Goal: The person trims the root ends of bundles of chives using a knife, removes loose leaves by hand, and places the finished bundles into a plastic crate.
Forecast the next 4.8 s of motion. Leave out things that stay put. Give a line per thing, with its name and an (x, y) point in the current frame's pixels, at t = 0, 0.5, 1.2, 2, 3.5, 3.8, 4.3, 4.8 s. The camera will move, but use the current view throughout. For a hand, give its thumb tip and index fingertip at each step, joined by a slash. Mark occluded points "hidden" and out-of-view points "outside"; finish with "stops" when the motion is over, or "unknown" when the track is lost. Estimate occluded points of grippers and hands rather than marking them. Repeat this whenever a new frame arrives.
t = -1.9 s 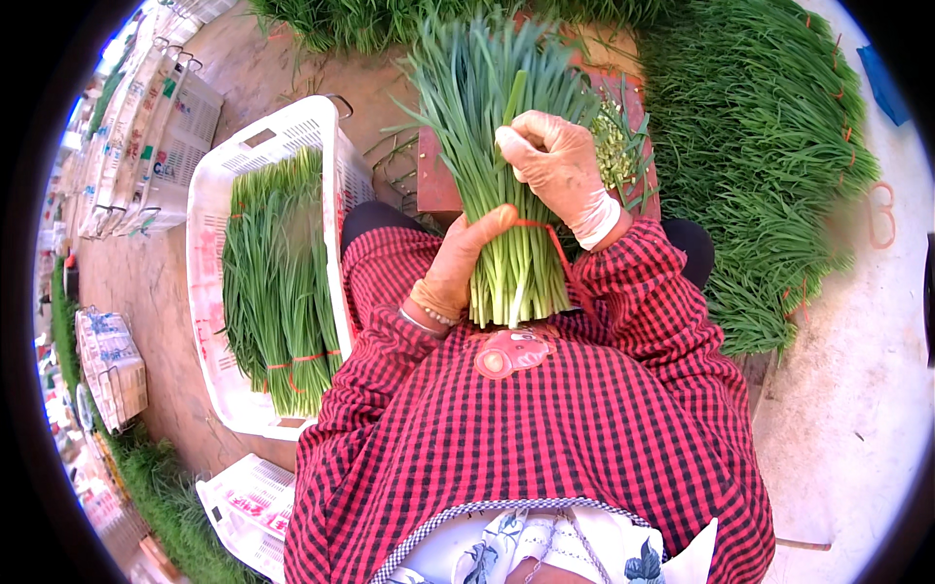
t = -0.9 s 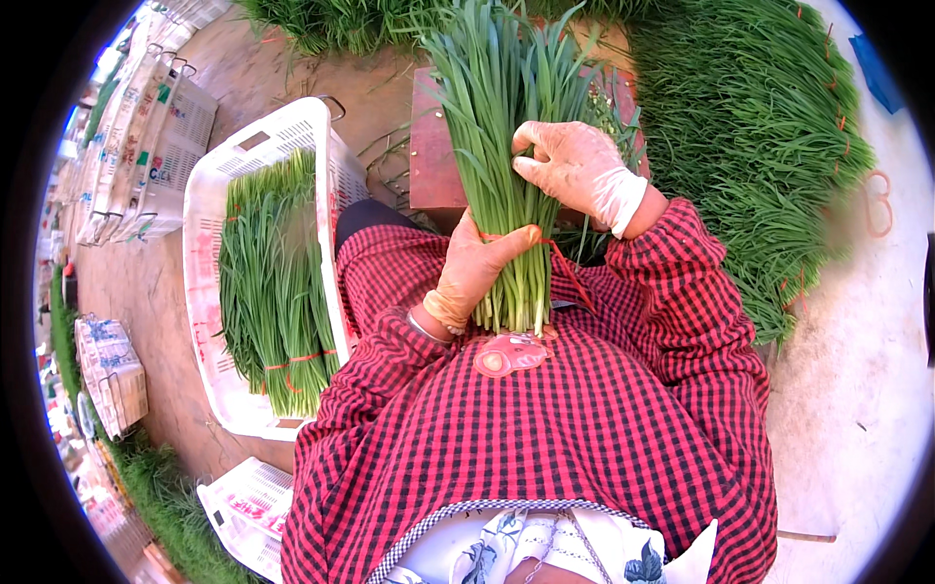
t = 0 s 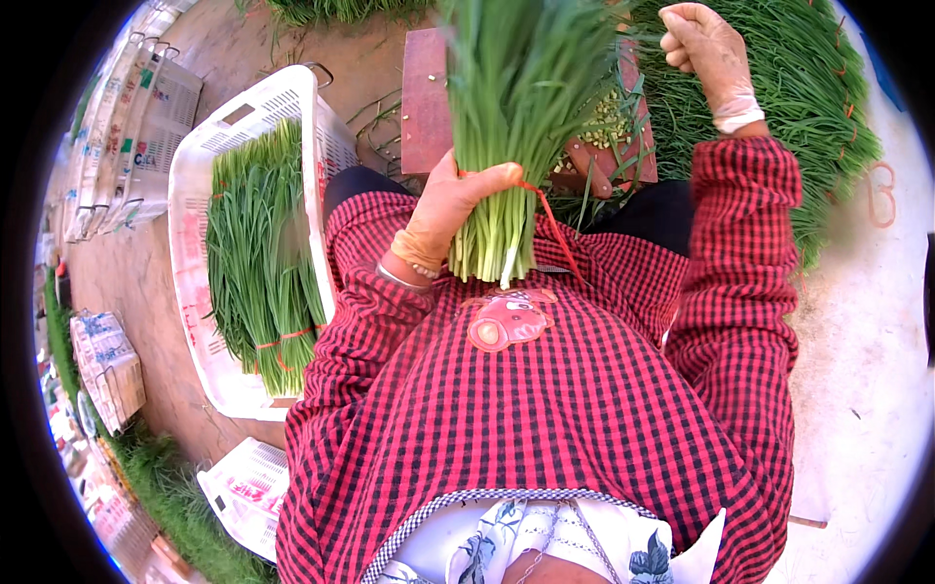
chive bundle with red tie: (511, 124) (423, 121) (428, 89) (418, 126) (316, 140) (339, 138) (294, 153) (325, 143)
left hand: (513, 160)/(511, 147) (415, 135)/(464, 140) (430, 123)/(441, 114) (399, 120)/(444, 106) (291, 147)/(328, 114) (311, 144)/(348, 114) (265, 174)/(294, 130) (286, 150)/(325, 115)
right hand: (661, 26)/(669, 16) (526, 180)/(528, 179) (458, 146)/(464, 107) (479, 174)/(484, 138) (446, 213)/(456, 199) (447, 227)/(457, 226) (634, 237)/(642, 228) (448, 226)/(445, 206)

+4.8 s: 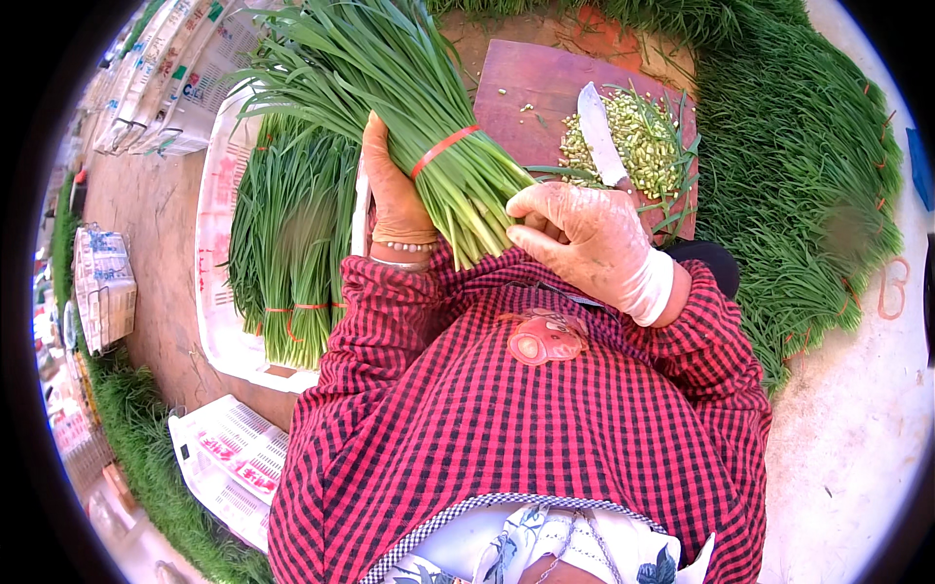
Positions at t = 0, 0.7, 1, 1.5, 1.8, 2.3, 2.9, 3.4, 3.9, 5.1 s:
chive bundle with red tie: (409, 120) (490, 111) (448, 138) (136, 246) (247, 252) (262, 222) stops
chive bundle with red tie: hidden hidden hidden hidden hidden hidden (757, 366) (757, 366) (775, 388) (708, 107)
left hand: (372, 113)/(419, 92) (459, 120)/(513, 104) (464, 131)/(474, 112) (134, 217)/(140, 197) (283, 284)/(272, 266) (284, 257)/(273, 255) (268, 199)/(251, 187) (454, 132)/(440, 94) (561, 99)/(546, 82) unknown
right hand: (521, 237)/(523, 217) (549, 150)/(520, 144) (480, 199)/(489, 136) (508, 135)/(507, 121) (619, 167)/(618, 161) (623, 173)/(621, 162) (660, 428)/(659, 429) (790, 376)/(776, 397) (785, 405)/(785, 406) unknown

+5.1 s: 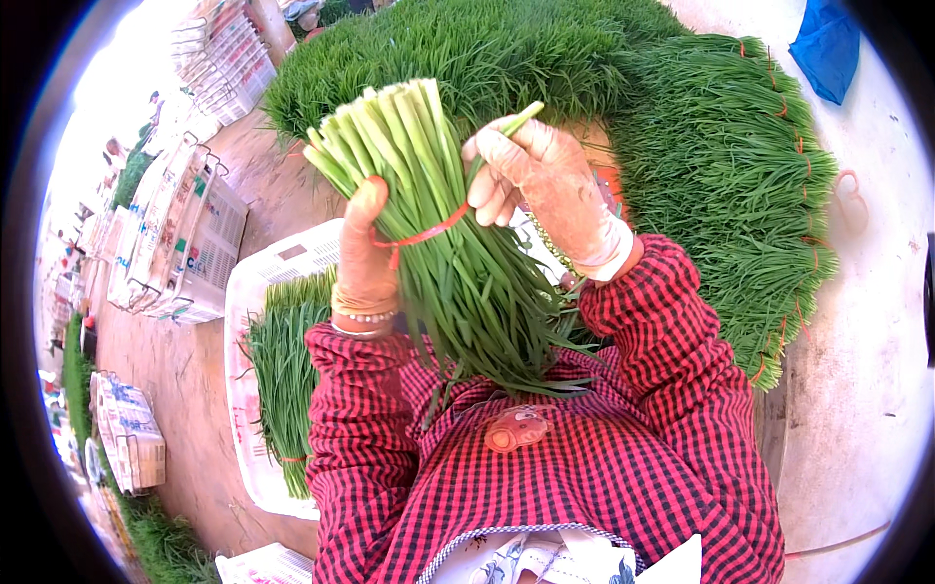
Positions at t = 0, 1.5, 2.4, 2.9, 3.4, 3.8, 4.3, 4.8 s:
chive bundle with red tie: (446, 248) (440, 295) (394, 302) (392, 292) (513, 229) (512, 263) (503, 238) (522, 258)
knife with wooden handle: hidden (523, 262) (534, 273) (502, 245) hidden hidden hidden hidden
left hand: (368, 186)/(406, 149) (492, 237)/(466, 211) (509, 283)/(493, 251) (507, 277)/(491, 247) (542, 320)/(564, 246) (477, 308)/(503, 306) (489, 221)/(497, 210) (470, 234)/(494, 227)
right hand: (486, 135)/(474, 160) (547, 301)/(557, 300) (564, 322)/(583, 316) (523, 286)/(535, 283) (573, 232)/(526, 249) (543, 301)/(519, 286) (492, 261)/(506, 203) (629, 212)/(624, 197)

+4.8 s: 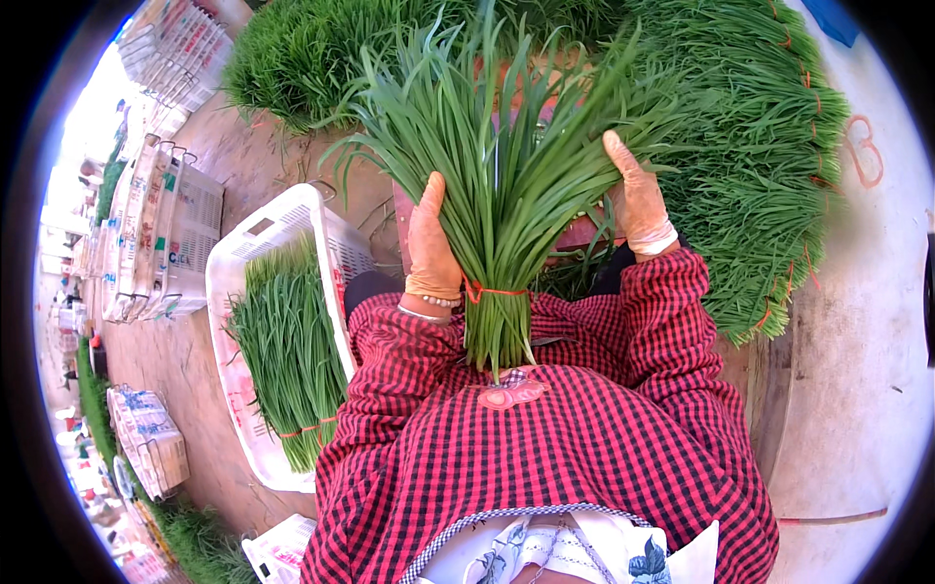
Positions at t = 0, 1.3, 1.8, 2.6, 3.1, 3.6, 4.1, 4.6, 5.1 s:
chive bundle with red tie: (497, 197) (506, 194) (501, 212) (504, 210) (502, 199) (501, 173) (485, 204) (430, 193) (393, 192)
left hand: (435, 178)/(462, 167) (500, 179)/(508, 173) (450, 188)/(476, 176) (496, 193)/(495, 167) (488, 197)/(491, 180) (441, 128)/(460, 128) (459, 223)/(518, 227) (404, 211)/(480, 202) (410, 221)/(445, 214)
right hand: (612, 141)/(607, 125) (513, 140)/(507, 143) (592, 155)/(585, 174) (460, 181)/(472, 165) (582, 94)/(598, 95) (523, 235)/(498, 224) (517, 241)/(489, 245) (495, 243)/(496, 232) (474, 267)/(477, 255)

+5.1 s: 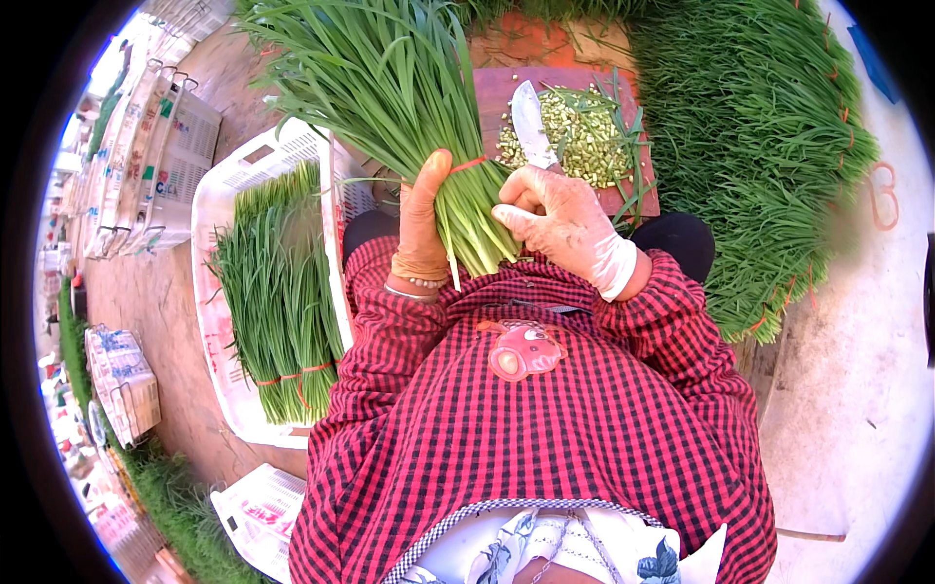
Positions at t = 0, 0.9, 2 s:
chive bundle with red tie: (421, 124) (365, 148) (339, 167)
left hand: (437, 158)/(473, 157) (342, 173)/(412, 149) (299, 204)/(367, 136)
right hand: (502, 218)/(505, 206) (550, 177)/(545, 150) (477, 218)/(476, 192)

